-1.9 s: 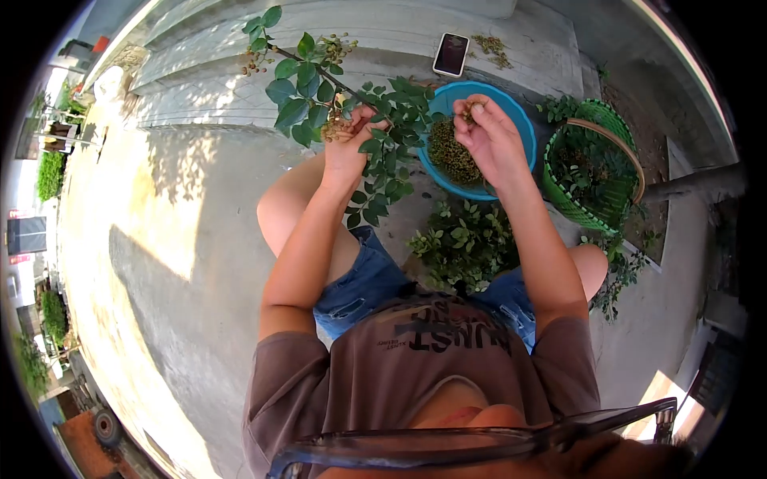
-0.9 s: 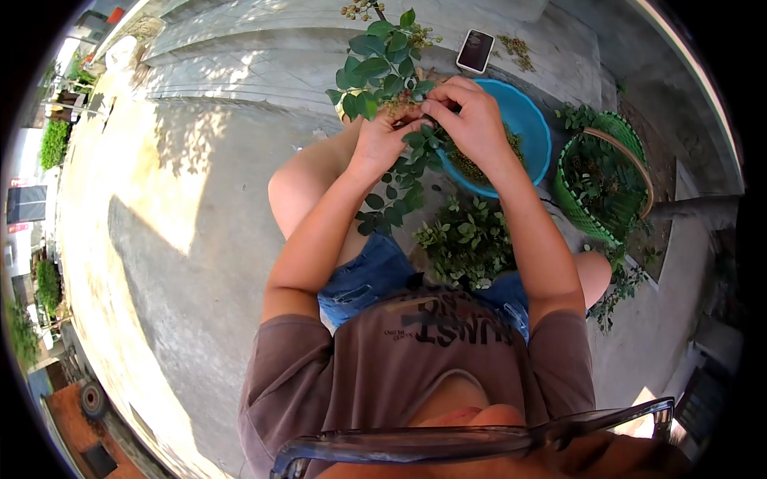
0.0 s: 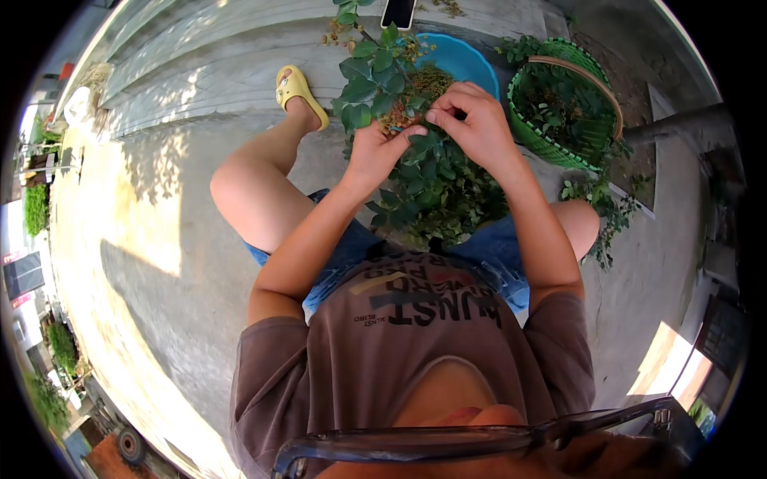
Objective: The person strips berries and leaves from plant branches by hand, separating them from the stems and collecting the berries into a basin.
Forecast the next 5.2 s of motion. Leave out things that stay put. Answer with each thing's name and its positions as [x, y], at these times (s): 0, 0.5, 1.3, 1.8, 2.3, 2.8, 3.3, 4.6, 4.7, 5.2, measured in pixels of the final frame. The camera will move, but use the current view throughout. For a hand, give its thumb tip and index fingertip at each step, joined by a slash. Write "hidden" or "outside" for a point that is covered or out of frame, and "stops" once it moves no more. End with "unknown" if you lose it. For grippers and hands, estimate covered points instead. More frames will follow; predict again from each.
long leafy branch with berries: [401, 110] [454, 112] [492, 113] [496, 110] [494, 111] [491, 116] [489, 127] [435, 135] [424, 134] [382, 126]
left hand: [423, 133]/[418, 118] [465, 122]/[462, 118] [442, 74]/[439, 69] [469, 69]/[463, 63] [454, 73]/[451, 76] [455, 77]/[447, 81] [463, 83]/[459, 82] [408, 104]/[409, 96] [398, 103]/[400, 96] [362, 90]/[354, 89]
right hand: [433, 114]/[442, 112] [482, 127]/[489, 125] [517, 136]/[524, 136] [517, 136]/[524, 136] [518, 134]/[525, 133] [516, 137]/[523, 135] [511, 148]/[515, 146] [462, 149]/[468, 146] [450, 146]/[454, 141] [438, 114]/[440, 105]

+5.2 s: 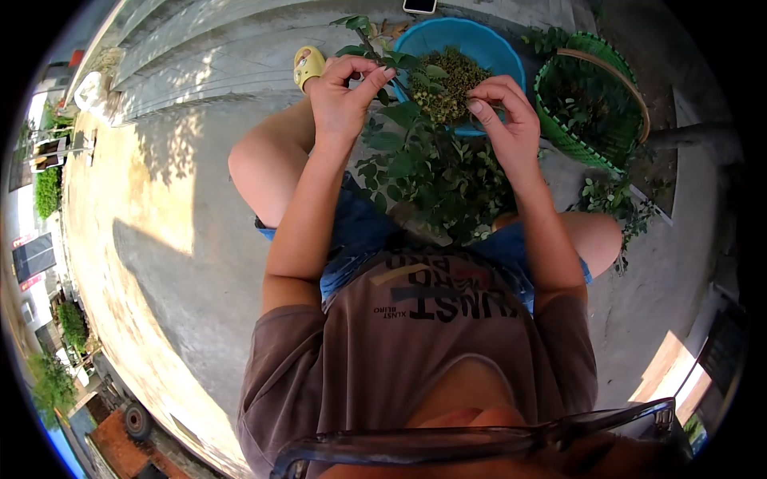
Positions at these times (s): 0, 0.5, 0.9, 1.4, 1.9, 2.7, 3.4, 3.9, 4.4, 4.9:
long leafy branch with berries: [407, 114] [399, 109] [400, 110] [407, 108] [403, 105] [358, 112] [371, 121] [392, 131] [475, 159] [534, 179]
left hand: [387, 75]/[379, 73] [376, 79]/[364, 81] [377, 84]/[364, 87] [380, 97]/[363, 100] [366, 92]/[349, 97] [324, 88]/[320, 87] [352, 111]/[357, 99] [377, 107]/[382, 105] [478, 121]/[480, 123] [544, 172]/[537, 158]
right hand: [468, 105]/[472, 96] [428, 127]/[430, 105] [427, 123]/[430, 109] [415, 115]/[420, 100] [434, 98]/[434, 95] [488, 84]/[488, 71] [394, 109]/[390, 95] [419, 117]/[419, 110] [497, 137]/[501, 130] [546, 163]/[546, 161]

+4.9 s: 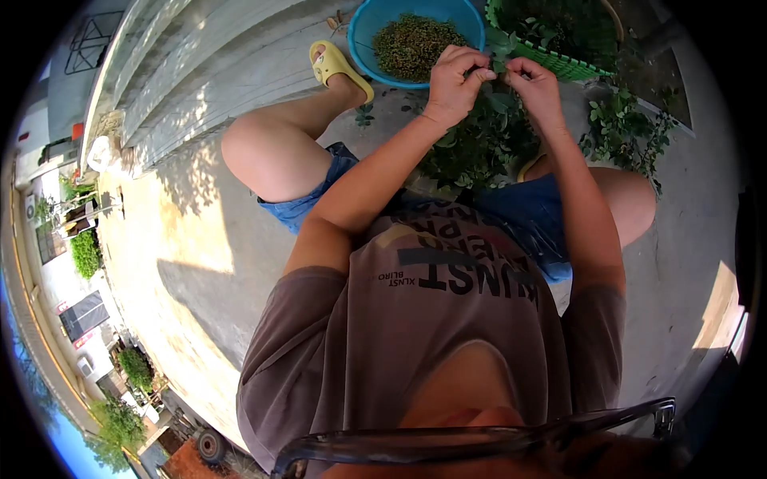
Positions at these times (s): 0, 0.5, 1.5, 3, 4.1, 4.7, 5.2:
long leafy branch with berries: [494, 90] [497, 108] hidden hidden hidden hidden hidden
small berry sprig with dark leaves: hidden [535, 46] [520, 40] [500, 45] [508, 51] stops
left hand: [494, 75]/[482, 66] [480, 99]/[483, 91] [519, 40]/[517, 36] [514, 50]/[506, 31] [500, 56]/[501, 36] [510, 58]/[507, 35] [505, 56]/[496, 32]
right hand: [503, 72]/[503, 71] [553, 54]/[551, 49] [533, 43]/[531, 32] [554, 32]/[553, 30] [521, 57]/[522, 41] [529, 45]/[530, 37] [541, 62]/[543, 61]

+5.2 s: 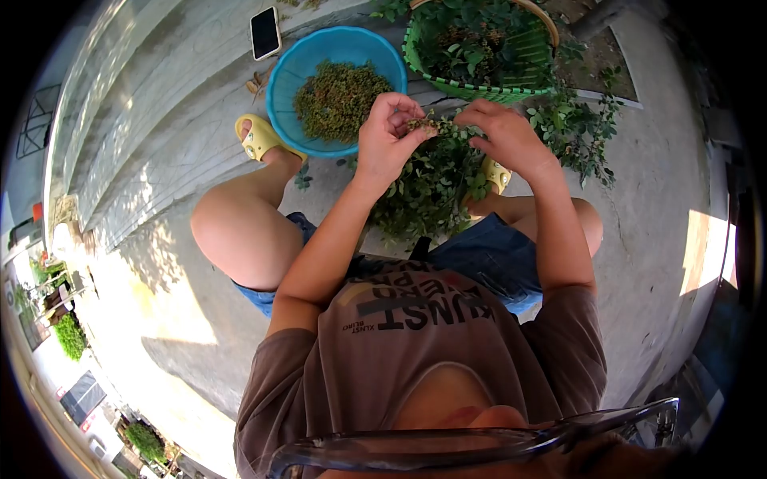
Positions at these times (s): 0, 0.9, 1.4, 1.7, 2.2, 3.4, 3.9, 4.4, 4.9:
small leafy sprig with reddish berries: hidden hidden hidden [461, 49] [477, 54] [494, 47] [506, 60] [495, 73] [490, 73]
left hand: [426, 132]/[412, 107] [427, 94]/[431, 85] [442, 104]/[447, 100] [448, 88]/[453, 84] [462, 74]/[467, 69] [484, 41]/[477, 28] [499, 61]/[496, 52] [480, 76]/[468, 66] [478, 76]/[471, 68]
right hand: [466, 127]/[469, 123] [510, 44]/[507, 43] [489, 74]/[479, 68] [476, 57]/[472, 50] [508, 40]/[501, 35] [515, 31]/[507, 22] [520, 48]/[514, 38] [521, 79]/[524, 65] [510, 81]/[513, 79]

